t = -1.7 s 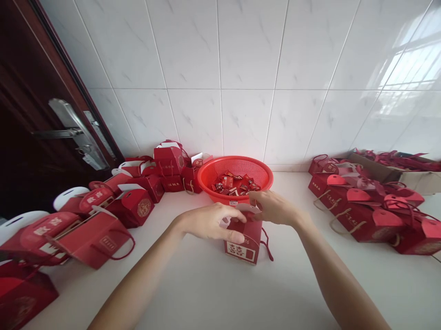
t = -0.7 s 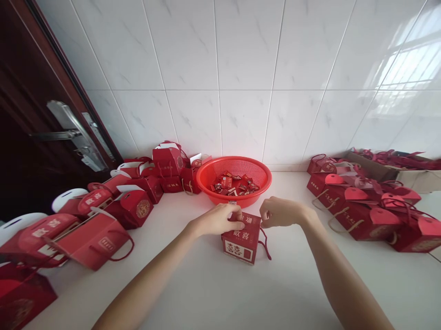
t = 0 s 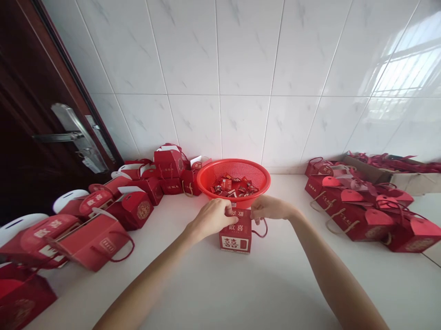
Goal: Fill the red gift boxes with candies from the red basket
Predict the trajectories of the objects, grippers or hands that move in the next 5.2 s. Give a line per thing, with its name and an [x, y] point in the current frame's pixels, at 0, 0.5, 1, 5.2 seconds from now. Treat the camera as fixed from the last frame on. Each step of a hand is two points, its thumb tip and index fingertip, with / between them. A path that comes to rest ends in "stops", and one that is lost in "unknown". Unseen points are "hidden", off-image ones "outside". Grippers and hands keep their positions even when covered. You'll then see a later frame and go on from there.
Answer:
left hand: [236, 219]/[227, 218] [243, 203]/[247, 188] [255, 218]/[252, 186] [240, 292]/[244, 296]
right hand: [252, 220]/[258, 222] [240, 199]/[251, 203] [248, 213]/[252, 215] [237, 288]/[236, 288]

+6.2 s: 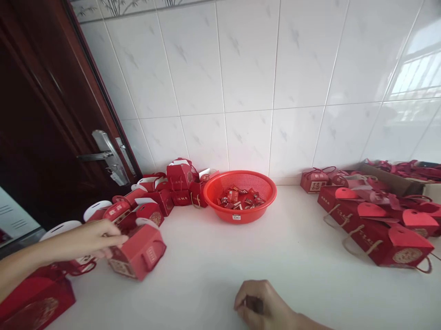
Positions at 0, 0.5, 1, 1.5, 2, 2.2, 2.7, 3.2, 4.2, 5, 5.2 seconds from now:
red gift box with cord handles: [198, 255] [240, 258] [238, 260] [245, 260] [246, 260] [241, 255] [237, 252] stops
right hand: [241, 316]/[238, 314] [257, 248]/[249, 237] [237, 248]/[231, 243] [240, 253]/[240, 246] [253, 252]/[258, 246] [261, 250]/[257, 241] [266, 227]/[257, 216] [250, 181]/[250, 182] [250, 179]/[253, 184] [253, 177]/[256, 179] [253, 177]/[256, 179]

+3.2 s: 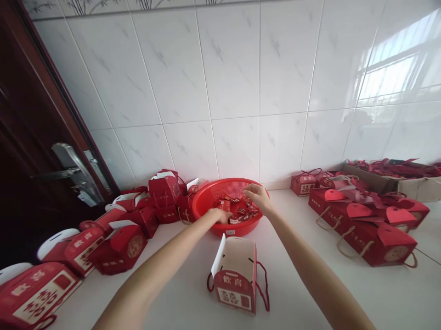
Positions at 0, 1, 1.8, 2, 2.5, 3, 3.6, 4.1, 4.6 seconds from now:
right hand: [243, 191]/[243, 192] [242, 189]/[246, 193] [245, 187]/[248, 188] [245, 187]/[248, 188] [247, 186]/[249, 187] [246, 187]/[248, 188] [247, 188]/[247, 188] [247, 185]/[248, 187] [248, 182]/[250, 187]

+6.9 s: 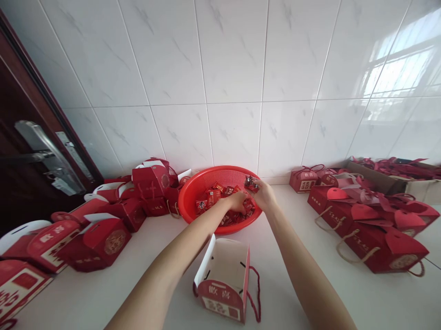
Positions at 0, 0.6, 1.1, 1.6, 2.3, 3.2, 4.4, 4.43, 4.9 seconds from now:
left hand: [245, 213]/[248, 205] [245, 213]/[249, 208] [247, 212]/[253, 208] [249, 212]/[252, 205] [246, 182]/[244, 170] [230, 195]/[229, 196] [237, 177]/[241, 177] [238, 176]/[242, 176] unknown

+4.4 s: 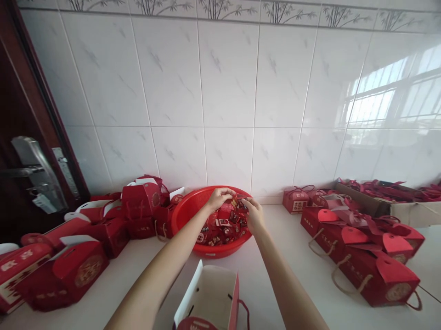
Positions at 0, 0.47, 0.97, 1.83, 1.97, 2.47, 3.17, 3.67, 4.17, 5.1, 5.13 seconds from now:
red gift box with cord handles: [209, 302] [209, 302] [209, 302] [209, 302] [209, 302] [209, 302] [209, 302] [209, 302] [209, 302] outside outside
handful of wrapped candies: [239, 204] [240, 204] [239, 206] [239, 204] [239, 203] [239, 203] [240, 202] [224, 202] [229, 226] [200, 317] [199, 323]
right hand: [241, 199]/[242, 201] [241, 198]/[245, 202] [239, 199]/[242, 202] [242, 197]/[243, 198] [243, 196]/[243, 199] [243, 196]/[244, 199] [245, 195]/[245, 197] [236, 196]/[236, 197] [242, 215]/[244, 216] [204, 304]/[201, 306] [204, 303]/[202, 304]

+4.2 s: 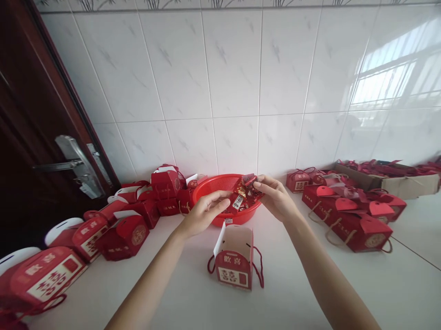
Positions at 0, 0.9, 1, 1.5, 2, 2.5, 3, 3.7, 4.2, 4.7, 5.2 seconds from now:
red gift box with cord handles: [234, 259] [237, 263] [237, 264] [237, 258] [235, 253] [238, 253] [238, 254] [243, 259] [244, 258] stops
handful of wrapped candies: [246, 192] [232, 244] [232, 247] [237, 254] [237, 252] [237, 252] hidden hidden hidden hidden hidden
left hand: [232, 202]/[237, 197] [226, 262]/[233, 238] [226, 263]/[234, 238] [227, 264]/[239, 228] [228, 260]/[239, 225] [229, 252]/[236, 226] [233, 243]/[236, 232] [241, 247]/[247, 242] [244, 260]/[242, 257] [242, 247]/[239, 241] [242, 251]/[237, 227]
right hand: [255, 184]/[256, 186] [234, 237]/[232, 239] [233, 237]/[232, 239] [241, 239]/[240, 242] unknown

